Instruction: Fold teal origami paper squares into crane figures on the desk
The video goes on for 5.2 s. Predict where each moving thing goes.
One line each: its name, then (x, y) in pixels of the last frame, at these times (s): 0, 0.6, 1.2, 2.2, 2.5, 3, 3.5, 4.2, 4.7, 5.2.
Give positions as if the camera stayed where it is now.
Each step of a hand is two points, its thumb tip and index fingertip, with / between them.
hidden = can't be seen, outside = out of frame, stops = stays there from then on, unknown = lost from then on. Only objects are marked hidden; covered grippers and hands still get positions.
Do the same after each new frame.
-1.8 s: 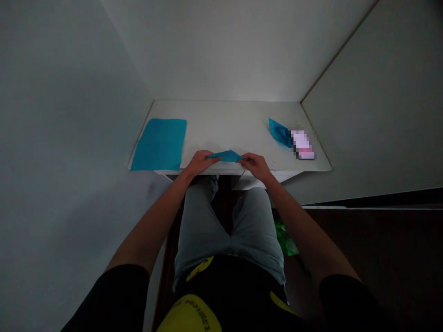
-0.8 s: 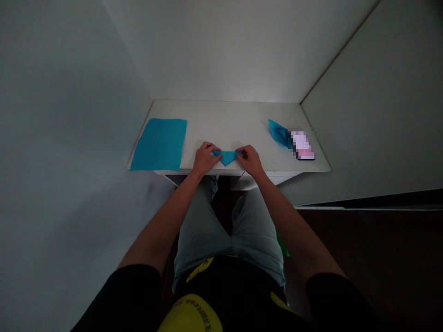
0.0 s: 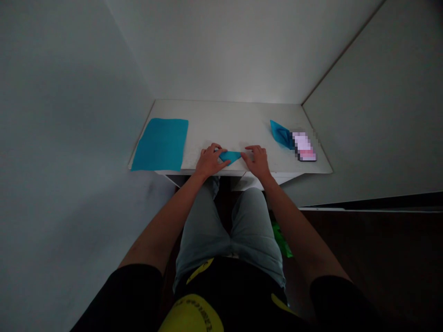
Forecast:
folded teal paper boat: (230, 156) (238, 152) (245, 157) (249, 160) (249, 159) (236, 149) (228, 130) (234, 122) (235, 126) (235, 127)
left hand: (228, 161)/(227, 151) (235, 155)/(232, 148) (238, 156)/(238, 150) (248, 166)/(240, 143) (241, 152)/(239, 145) (235, 143)/(234, 146) (232, 125)/(230, 126) (237, 122)/(233, 118) (237, 124)/(238, 118) (236, 123)/(237, 118)
right hand: (241, 153)/(244, 150) (248, 147)/(247, 140) (243, 151)/(244, 144) (251, 150)/(251, 150) (252, 150)/(252, 149) (240, 140)/(239, 140) (229, 135)/(231, 135) (232, 127)/(236, 119) (234, 130)/(235, 118) (236, 132)/(234, 119)

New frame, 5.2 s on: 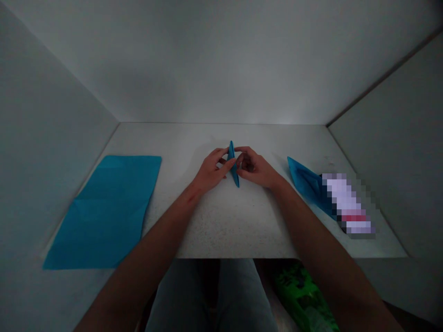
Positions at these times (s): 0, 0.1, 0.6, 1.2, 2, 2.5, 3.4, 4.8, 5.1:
folded teal paper boat: (233, 164) (233, 163) (234, 163) (233, 157) (232, 144) (226, 146) (231, 144) (302, 140) (302, 144)
left hand: (235, 159)/(236, 149) (235, 160)/(236, 149) (229, 162)/(235, 149) (234, 165)/(228, 150) (204, 137)/(205, 144) (229, 151)/(223, 149) (201, 134)/(201, 143) (220, 146)/(221, 149) (226, 155)/(228, 160)
right hand: (235, 173)/(232, 151) (236, 172)/(231, 151) (238, 167)/(232, 151) (235, 161)/(236, 150) (259, 135)/(258, 145) (246, 146)/(248, 146) (262, 135)/(248, 147) (301, 138)/(301, 135) (205, 157)/(203, 152)

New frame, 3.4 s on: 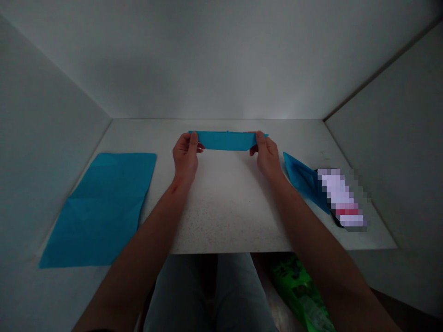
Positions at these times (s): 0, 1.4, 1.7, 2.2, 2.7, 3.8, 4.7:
folded teal paper boat: (227, 140) (299, 135) (298, 140) stops
teal paper sheet: (104, 206) (104, 206) (104, 206) (100, 207) (204, 118) (220, 158) (218, 167)
left hand: (196, 130)/(197, 140) (216, 142)/(217, 146) (222, 151)/(225, 156) (228, 154)/(228, 156) (209, 142)/(214, 137) (199, 146)/(195, 143) (217, 166)/(218, 149)
right hand: (258, 130)/(245, 143) (297, 134)/(297, 130) (200, 154)/(199, 149) (138, 171)/(144, 160) (257, 100)/(260, 90) (242, 143)/(245, 139) (223, 158)/(215, 146)

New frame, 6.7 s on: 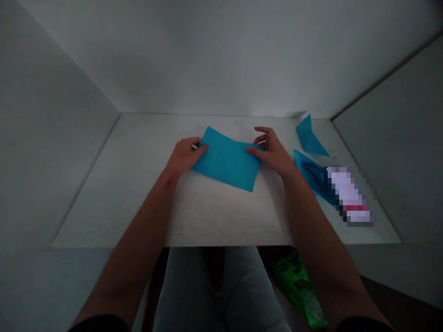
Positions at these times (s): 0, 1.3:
left hand: (209, 145)/(208, 147) (234, 175)/(232, 155)
right hand: (246, 150)/(250, 130) (237, 159)/(230, 152)

